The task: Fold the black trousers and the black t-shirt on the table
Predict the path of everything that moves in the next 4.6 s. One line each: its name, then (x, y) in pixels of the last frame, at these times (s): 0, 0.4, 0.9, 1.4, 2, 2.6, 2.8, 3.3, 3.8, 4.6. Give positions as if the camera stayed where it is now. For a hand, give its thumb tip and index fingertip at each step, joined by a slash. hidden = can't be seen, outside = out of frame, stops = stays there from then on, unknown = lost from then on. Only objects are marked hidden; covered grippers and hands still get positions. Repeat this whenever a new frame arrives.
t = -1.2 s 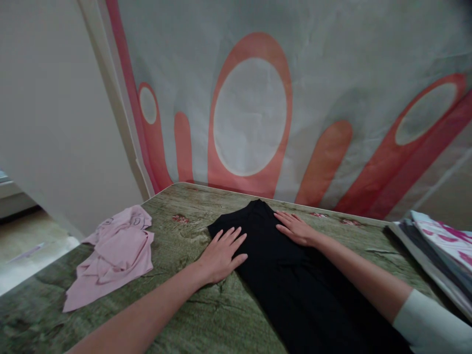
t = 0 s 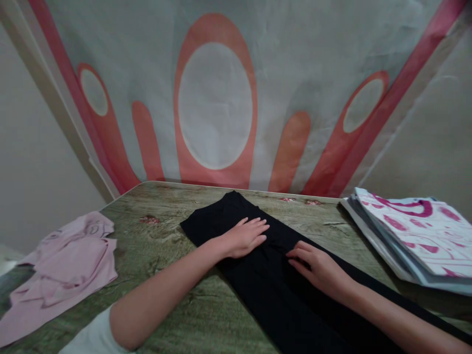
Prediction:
right hand: (293, 261)/(286, 260) (291, 258)/(291, 260) (293, 260)/(290, 262) (280, 247)/(276, 249) (281, 249)/(279, 252) (291, 260)/(277, 248) (295, 293)/(277, 260) (299, 281)/(286, 248) (290, 259)/(282, 233) (317, 278)/(308, 247)

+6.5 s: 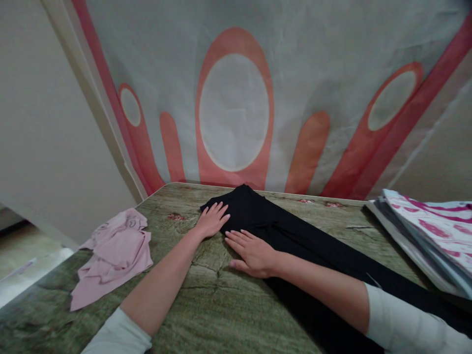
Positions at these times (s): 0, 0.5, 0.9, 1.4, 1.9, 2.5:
black trousers: (310, 251) (310, 251) (307, 267) (297, 263) (285, 255) (290, 256)
left hand: (229, 217)/(229, 206) (228, 214)/(228, 204) (249, 214)/(251, 205) (250, 205)/(247, 197) (235, 204)/(232, 195) (235, 203)/(232, 192)

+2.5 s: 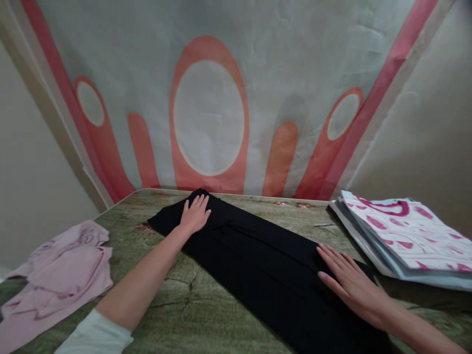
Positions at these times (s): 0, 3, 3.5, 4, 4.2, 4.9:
black trousers: (262, 261) hidden hidden (247, 259) (242, 256) (240, 253)

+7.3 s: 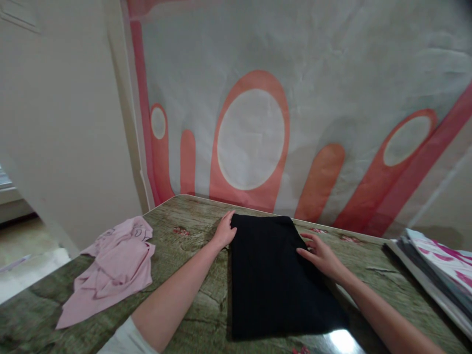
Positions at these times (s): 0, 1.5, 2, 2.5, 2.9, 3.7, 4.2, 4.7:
black trousers: (277, 278) (277, 282) (289, 305) (279, 271) (290, 278) (295, 290) (298, 292) (299, 286)
left hand: (236, 229)/(236, 211) (260, 215)/(261, 208) (260, 222)/(254, 218) (219, 212)/(215, 208) (269, 275)/(272, 255) unknown
right hand: (299, 249)/(300, 236) (291, 236)/(280, 231) unknown

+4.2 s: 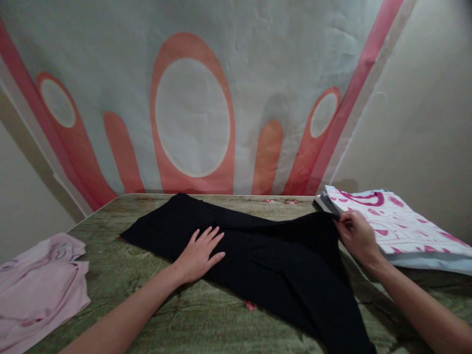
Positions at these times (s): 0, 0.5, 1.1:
right hand: (336, 221)/(341, 222) (360, 274)/(351, 271) (362, 344)/(352, 341)

